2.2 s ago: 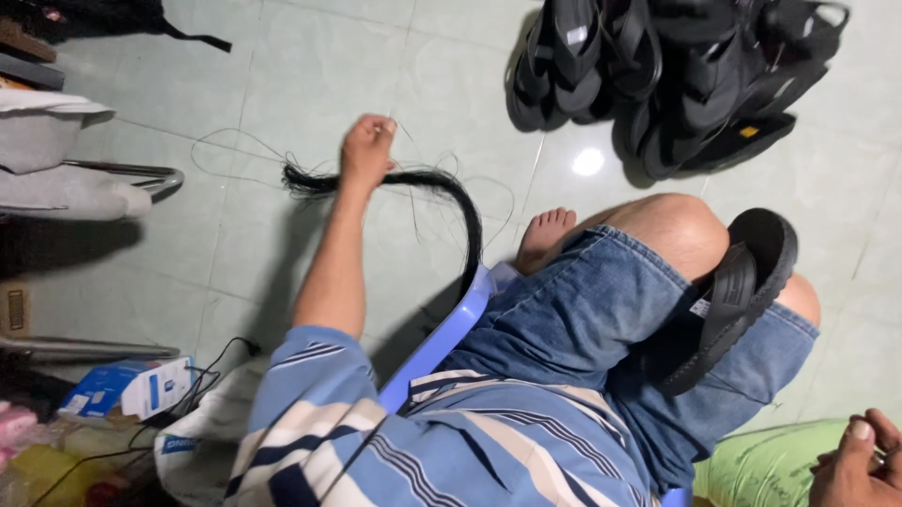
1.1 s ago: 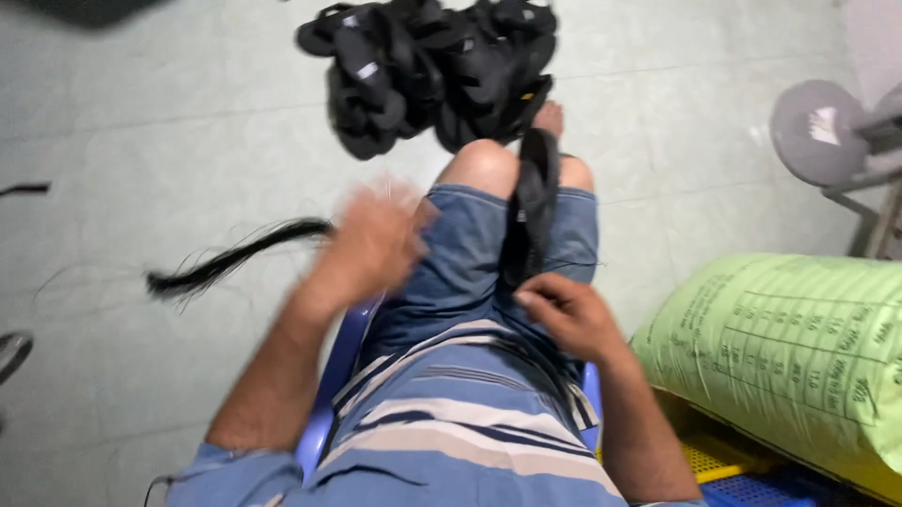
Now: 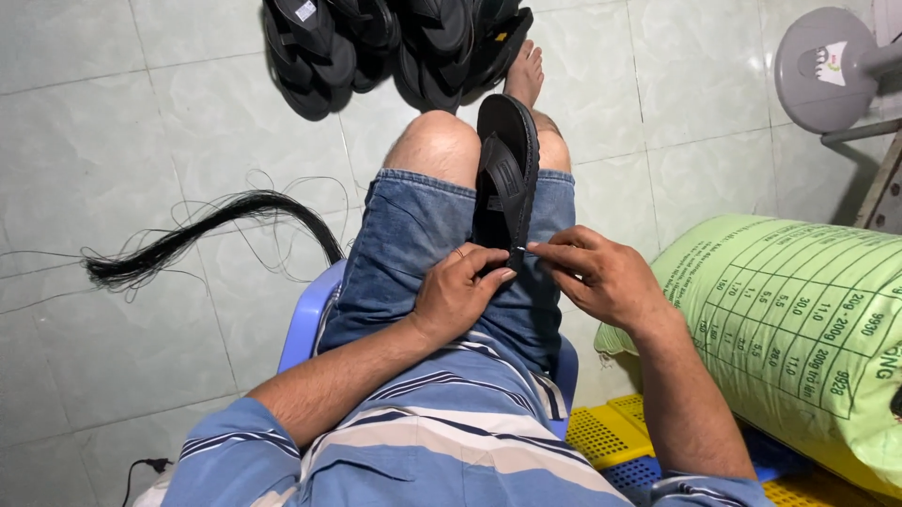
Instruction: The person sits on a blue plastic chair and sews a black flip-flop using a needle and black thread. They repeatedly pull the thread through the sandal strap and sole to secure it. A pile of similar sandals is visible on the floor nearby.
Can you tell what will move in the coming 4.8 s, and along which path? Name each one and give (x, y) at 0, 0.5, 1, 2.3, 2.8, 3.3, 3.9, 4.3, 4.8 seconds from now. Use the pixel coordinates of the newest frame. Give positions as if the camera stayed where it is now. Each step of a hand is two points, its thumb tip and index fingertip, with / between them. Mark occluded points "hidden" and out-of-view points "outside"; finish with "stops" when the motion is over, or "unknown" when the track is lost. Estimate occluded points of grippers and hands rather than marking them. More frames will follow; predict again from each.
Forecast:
wooden-handled sewing awl: (552, 259) (557, 262) (556, 260) (569, 269) (569, 269) (552, 267) (558, 260) (565, 254) (574, 246)
strand of black thread: (505, 262) (513, 265) (522, 260) hidden hidden (505, 250) (554, 269) (587, 262) (523, 225)
left hand: (507, 271)/(506, 253) (514, 274)/(514, 256) (523, 271)/(522, 262) (460, 302)/(475, 257) (495, 335)/(501, 325) (486, 251)/(482, 230) (457, 273)/(487, 220) (371, 200)/(378, 180) (502, 241)/(519, 222)
right hand: (551, 267)/(532, 249) (557, 271)/(532, 251) (550, 262)/(534, 248) (556, 321)/(547, 317) (537, 308)/(535, 304) (535, 276)/(530, 252) (725, 243)/(721, 235) (687, 253)/(669, 216) (579, 257)/(538, 210)

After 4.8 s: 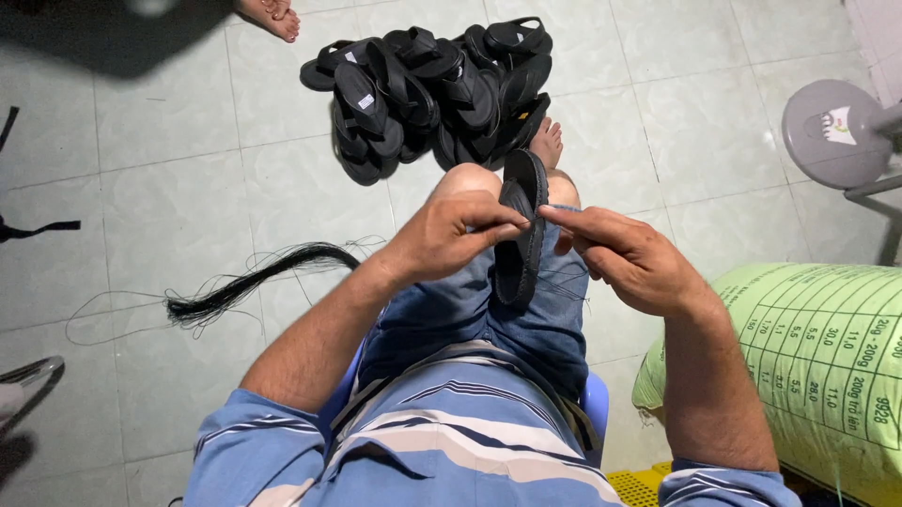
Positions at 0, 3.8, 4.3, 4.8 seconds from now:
strand of black thread: (533, 221) (458, 179) hidden hidden
left hand: (516, 232)/(529, 217) (366, 106)/(381, 116) (531, 281)/(524, 221) (511, 235)/(516, 244)
right hand: (580, 248)/(544, 211) (561, 250)/(554, 247) unknown

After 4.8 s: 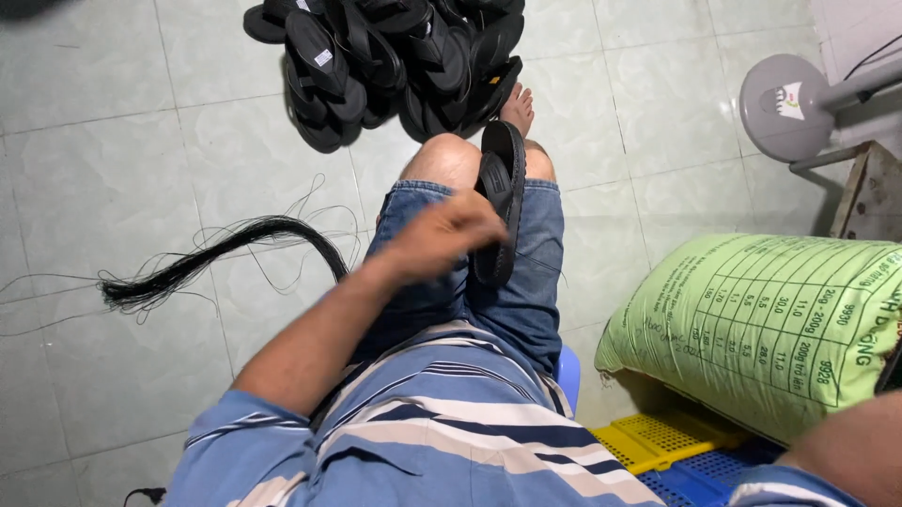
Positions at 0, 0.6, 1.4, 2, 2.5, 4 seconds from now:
black flip-flop: (499, 200) (508, 193) (507, 185) (508, 181) (503, 182) (509, 200)
wooden-handled sewing awl: hidden (545, 210) (547, 251) (547, 258) (564, 255) (558, 259)
strand of black thread: hidden (460, 221) (511, 253) (522, 254) (531, 251) (519, 250)
left hand: (496, 222)/(500, 230) (423, 219)/(424, 196) (507, 254)/(505, 246) (518, 257)/(520, 252) (527, 259)/(528, 252) (469, 220)/(471, 225)

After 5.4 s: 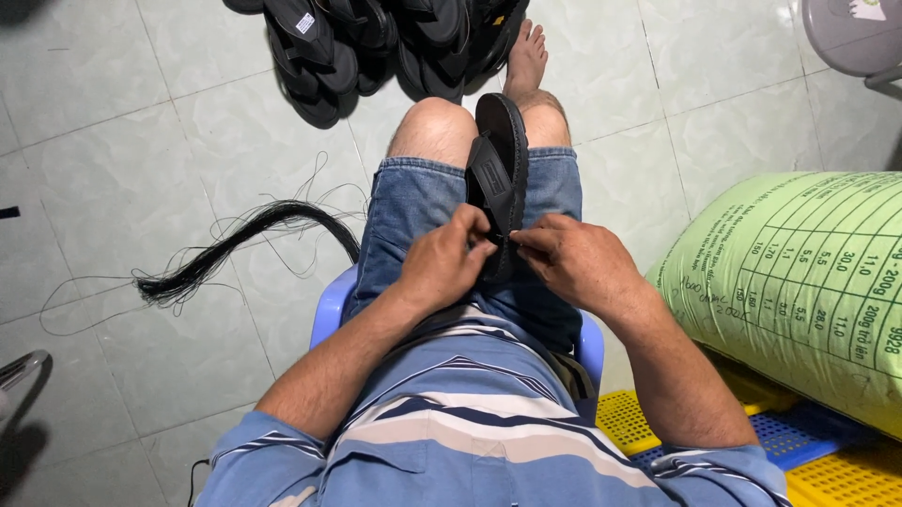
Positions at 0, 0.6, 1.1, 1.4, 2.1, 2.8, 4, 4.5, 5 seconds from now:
wooden-handled sewing awl: (536, 246) (556, 248) (550, 252) (554, 245) (551, 238) (807, 198) (559, 241) (537, 246) (538, 244)
strand of black thread: (498, 238) (519, 243) (513, 249) (519, 244) (503, 239) (580, 224) (597, 184) (593, 177) (596, 170)
left hand: (490, 251)/(485, 226) (477, 236)/(507, 212) (487, 252)/(495, 219) (481, 257)/(481, 233) (476, 258)/(475, 232) (466, 236)/(473, 234) (477, 246)/(495, 224) (482, 261)/(477, 210) (503, 264)/(496, 216)
right hand: (528, 254)/(515, 238) (535, 263)/(534, 235) (524, 249)/(526, 251) (530, 248)/(531, 242) (525, 236)/(529, 244) (837, 147)/(845, 145) (530, 242)/(524, 231) (537, 259)/(515, 237) (538, 255)/(515, 234)

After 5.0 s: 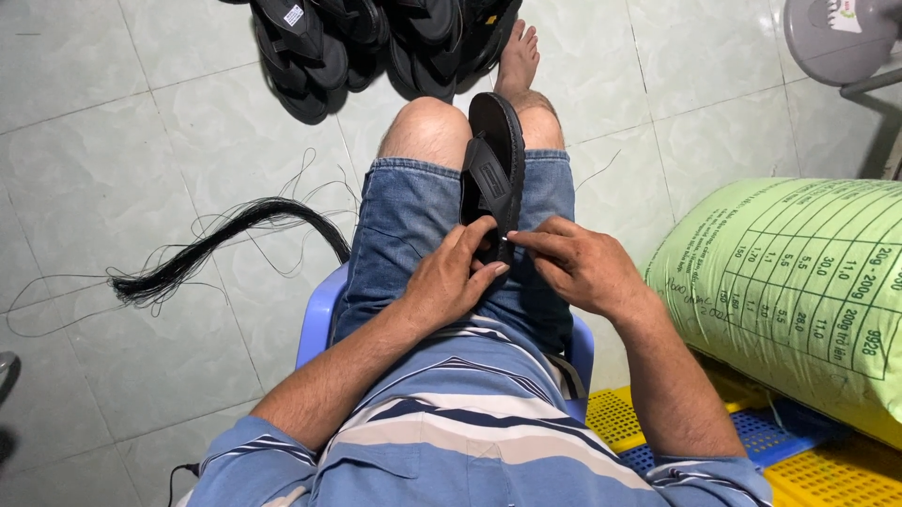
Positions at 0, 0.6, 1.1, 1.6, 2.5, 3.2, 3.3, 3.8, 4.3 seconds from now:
wooden-handled sewing awl: (536, 246) (531, 247) (531, 247) (541, 252) (571, 230) (525, 249) (541, 256) (539, 246) (536, 235)
strand of black thread: (595, 173) (592, 174) (505, 244) (512, 242) (527, 231) (509, 252) (511, 263) (556, 241) (509, 240)
left hand: (500, 266)/(494, 218) (510, 264)/(512, 220) (492, 249)/(495, 244) (488, 252)/(512, 213) (501, 239)/(505, 232) (497, 266)/(503, 262) (499, 265)/(504, 260) (471, 261)/(476, 236) (469, 285)/(484, 262)
right hand: (536, 257)/(512, 236) (521, 255)/(514, 238) (529, 250)/(517, 233) (542, 261)/(527, 241) (526, 235)/(528, 212) (520, 260)/(530, 254) (523, 256)/(534, 256) (660, 230)/(651, 197) (510, 234)/(510, 227)

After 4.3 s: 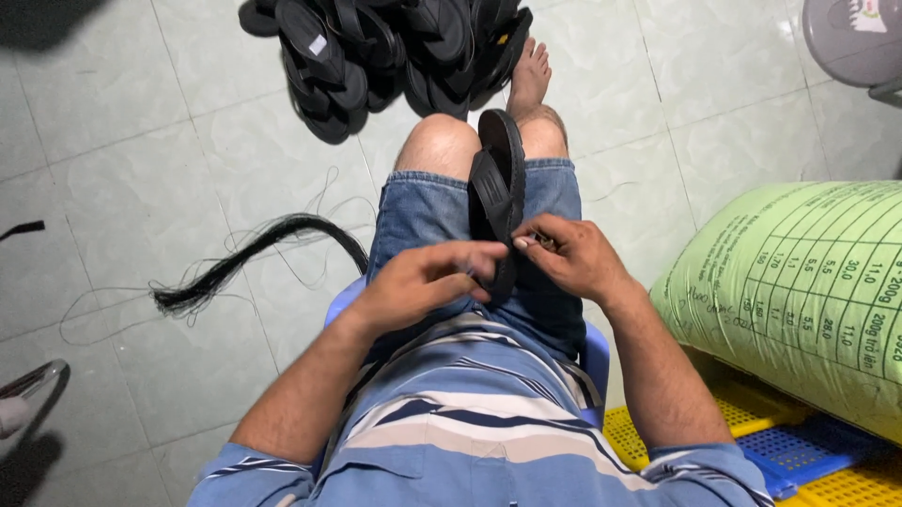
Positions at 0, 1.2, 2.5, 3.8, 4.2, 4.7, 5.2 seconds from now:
black flip-flop: (498, 201) (498, 199) (502, 183) (500, 193) (503, 196) (504, 196) (497, 200)
wooden-handled sewing awl: (543, 241) (546, 250) (557, 244) (621, 239) (589, 266) (538, 261) (546, 255)
strand of black thread: (513, 244) (511, 253) (524, 236) (553, 232) (545, 245) (518, 259) (612, 246)
left hand: (474, 286)/(489, 265) (501, 267)/(492, 223) (522, 256)/(527, 206) (495, 245)/(524, 216) (526, 255)/(531, 243) (504, 270)/(510, 265) (489, 266)/(496, 256)
right hand: (517, 240)/(517, 233) (544, 258)/(522, 241) (538, 245)/(529, 234) (596, 251)/(571, 230) (569, 266)/(552, 225) (527, 266)/(534, 256) unknown

